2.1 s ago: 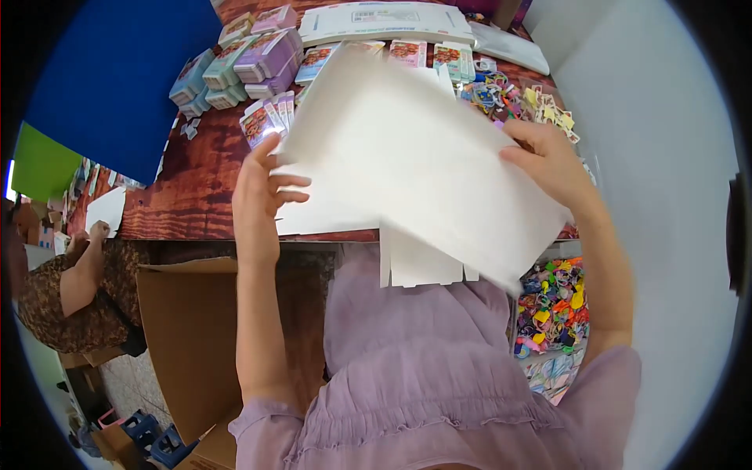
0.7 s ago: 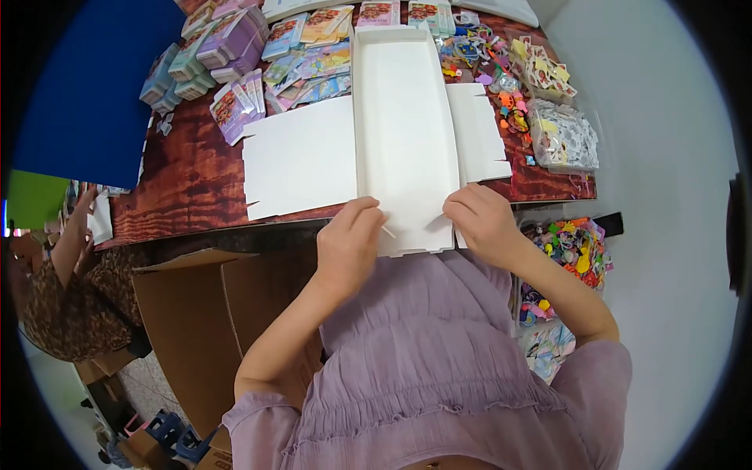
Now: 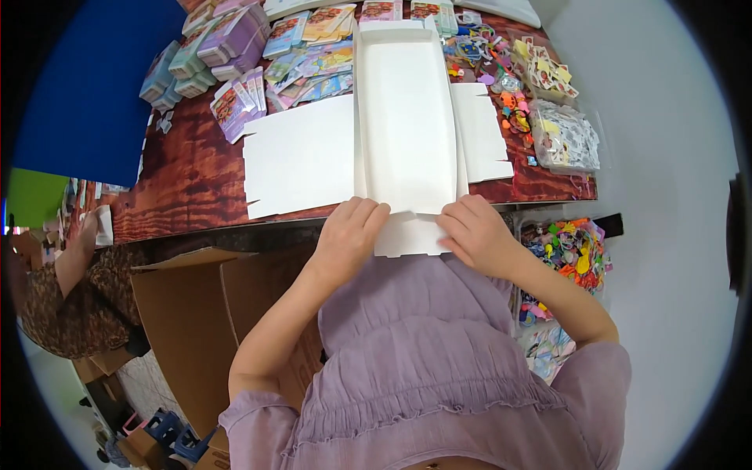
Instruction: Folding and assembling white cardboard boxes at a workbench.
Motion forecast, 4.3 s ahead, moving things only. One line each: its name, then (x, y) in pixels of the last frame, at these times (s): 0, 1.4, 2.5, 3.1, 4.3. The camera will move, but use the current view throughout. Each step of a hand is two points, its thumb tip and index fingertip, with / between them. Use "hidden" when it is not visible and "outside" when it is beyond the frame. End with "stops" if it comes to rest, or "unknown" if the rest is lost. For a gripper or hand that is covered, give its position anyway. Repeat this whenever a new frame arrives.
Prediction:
white cardboard box tray: (407, 123) (395, 141) (392, 138) (373, 96) (360, 83)
left hand: (376, 222)/(382, 213) (385, 260)/(391, 240) (389, 241)/(390, 234) (347, 205)/(361, 194) (304, 164)/(322, 168)
right hand: (447, 245)/(442, 223) (449, 238)/(446, 233) (418, 239)/(411, 230) (386, 245)/(376, 230) (405, 220)/(397, 215)

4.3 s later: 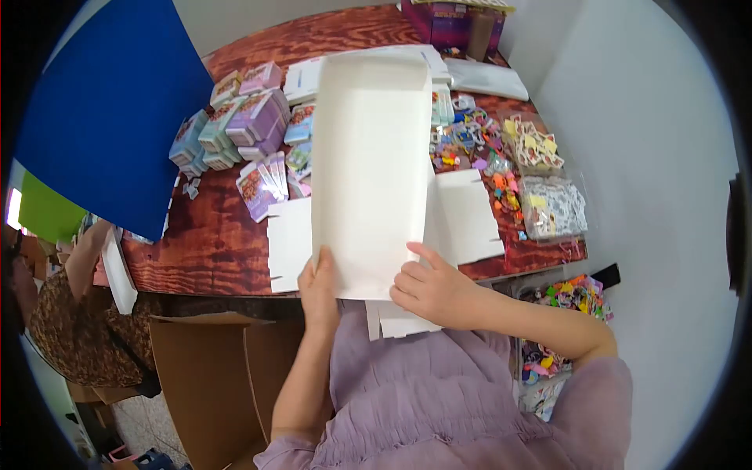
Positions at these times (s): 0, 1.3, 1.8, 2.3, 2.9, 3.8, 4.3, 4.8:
white cardboard box tray: (370, 176) (240, 173) (207, 234) stops
white cardboard box tray: (399, 321) (399, 321) (399, 321) (395, 223) (397, 232) (393, 214) stops
left hand: (322, 247)/(338, 250) (239, 305)/(257, 275) (226, 347)/(235, 321) (373, 316)/(348, 286) (388, 322)/(372, 290) (387, 295)/(386, 292) (385, 297)/(387, 294) (391, 326)/(391, 310)
right hand: (410, 297)/(402, 292) (270, 273)/(262, 262) (223, 306)/(220, 301) (422, 229)/(419, 197) (434, 299)/(439, 271) (444, 276)/(442, 270) (456, 320)/(439, 291) (450, 307)/(443, 293)

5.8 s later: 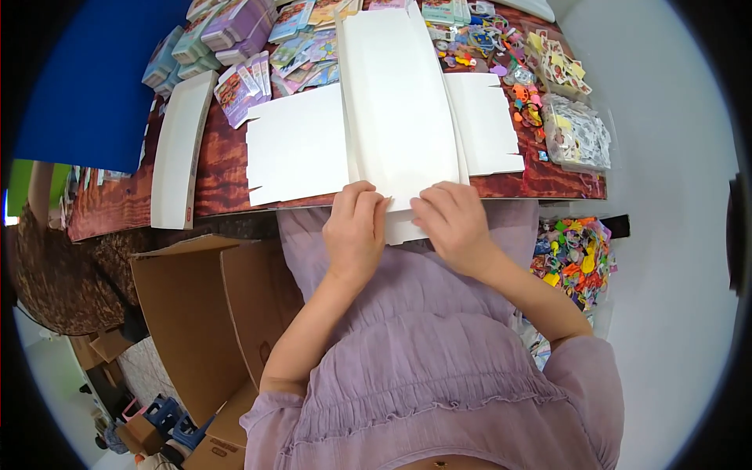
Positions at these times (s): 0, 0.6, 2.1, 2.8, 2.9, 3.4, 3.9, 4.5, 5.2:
white cardboard box tray: (399, 114) (407, 112) (390, 90) (396, 138) (419, 89) (404, 135) (396, 131) (392, 122) (386, 122)
left hand: (382, 200)/(375, 196) (368, 208)/(350, 185) (327, 190)/(339, 190) (210, 99)/(231, 63) (251, 116)/(230, 82) (356, 229)/(369, 213) (369, 224)/(374, 216) (375, 236)/(377, 213) (365, 238)/(374, 216)
right hand: (422, 220)/(413, 202) (407, 222)/(400, 213) (414, 208)/(403, 205) (514, 108)/(500, 94) (506, 99)/(495, 92) (455, 157)/(453, 113) (460, 221)/(454, 211) (445, 250)/(431, 217) (447, 225)/(431, 207)

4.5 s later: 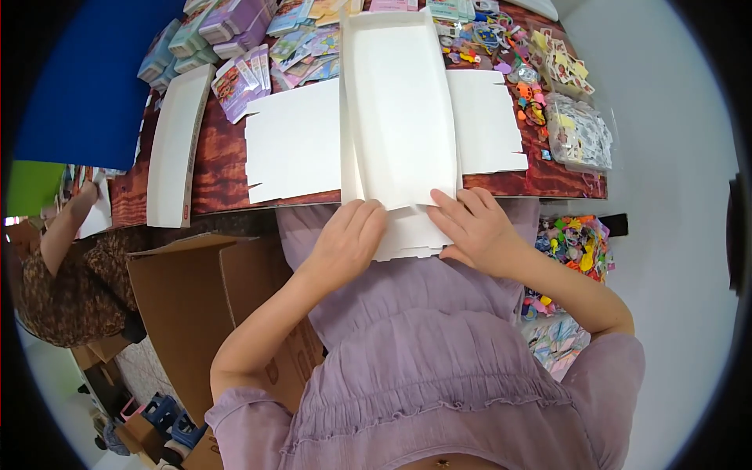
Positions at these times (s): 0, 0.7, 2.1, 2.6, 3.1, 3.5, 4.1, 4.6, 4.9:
white cardboard box tray: (399, 117) (394, 117) (357, 98) (387, 78) (360, 88) (360, 75) (481, 25) stops
white cardboard box tray: (405, 241) (405, 241) (405, 241) (405, 241) (405, 241) (405, 241) (391, 135) (389, 130) (396, 128)
left hand: (378, 233)/(382, 210) (369, 235)/(379, 213) (342, 198)/(359, 186) (329, 179)/(351, 171) (320, 171)/(347, 167) (322, 163)/(346, 159) (337, 200)/(343, 177) (344, 235)/(357, 223) (358, 231)/(364, 222)
right hand: (448, 248)/(436, 215) (452, 223)/(436, 204) (397, 236)/(386, 226) (386, 228)/(368, 216) (417, 213)/(403, 205) (424, 187)/(413, 184) (531, 98)/(522, 89) (477, 211)/(453, 201) (479, 94)/(478, 74)

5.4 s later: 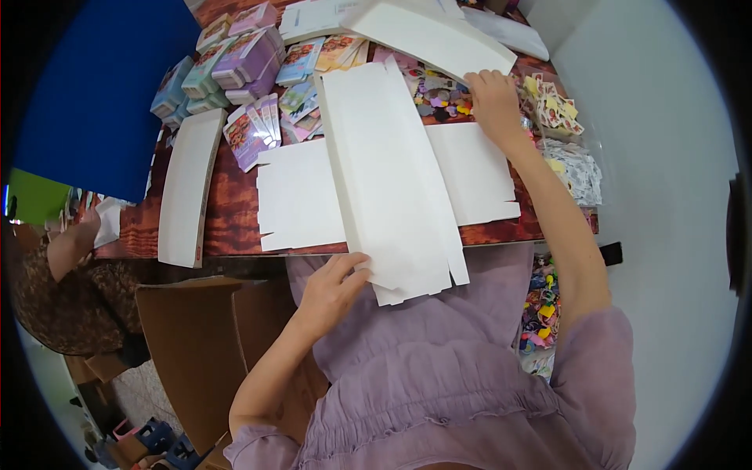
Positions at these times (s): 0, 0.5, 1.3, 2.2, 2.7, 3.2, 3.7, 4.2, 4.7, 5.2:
white cardboard box tray: (432, 40) (449, 71) stops
white cardboard box tray: (390, 180) (391, 182) (387, 166) (379, 163) (377, 161) (379, 161) (381, 165) (384, 165) stops
left hand: (360, 282)/(364, 273) (361, 280)/(367, 272) (376, 286)/(377, 256) (383, 268)/(385, 258) (382, 257)/(375, 244) (381, 263)/(384, 257) (373, 271)/(373, 255) (383, 275)/(379, 263) (381, 274)/(382, 264) (384, 268)/(374, 250)
right hand: (475, 89)/(467, 75) (471, 266)/(454, 252) (453, 267)/(434, 251) (430, 252)/(430, 246) (422, 237)/(415, 221) (422, 257)/(414, 239) (455, 241)/(449, 216) (443, 265)/(440, 249) (446, 262)/(443, 254) (434, 259)/(441, 255)

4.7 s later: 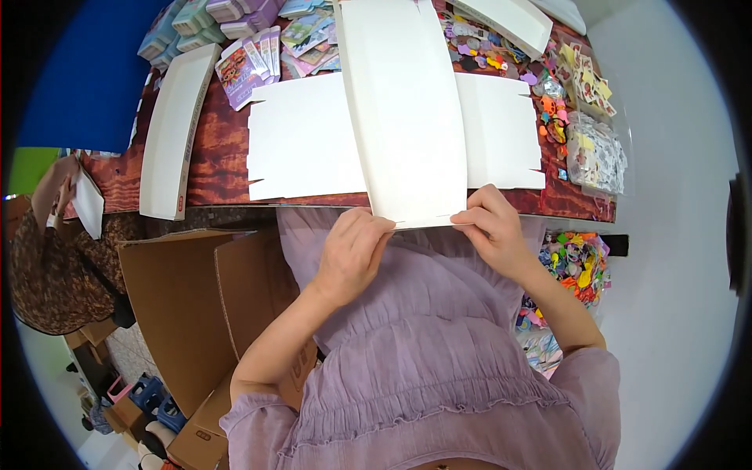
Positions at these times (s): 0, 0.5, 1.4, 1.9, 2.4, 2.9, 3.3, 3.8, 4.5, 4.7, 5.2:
white cardboard box tray: (404, 112) (404, 109) (405, 111) (385, 113) (393, 101) (372, 92) (347, 91) (372, 99) (404, 163) (418, 134) (408, 134)
left hand: (385, 233)/(389, 222) (390, 227)/(381, 206) (392, 229)/(398, 224) (358, 209)/(371, 200) (329, 217)/(353, 210) (315, 201)/(337, 194) (320, 202)/(335, 185) (333, 199)/(346, 190) (222, 140)/(220, 104) (330, 193)/(340, 159) (378, 235)/(388, 223)
right hand: (458, 228)/(457, 218) (447, 223)/(455, 219) (450, 220)/(444, 217) (408, 251)/(397, 245) (387, 257)/(362, 247) (406, 227)/(394, 219) (415, 214)/(403, 212) (410, 219)/(401, 218) (478, 118)/(483, 111) (463, 116)/(472, 119) (484, 221)/(471, 203)

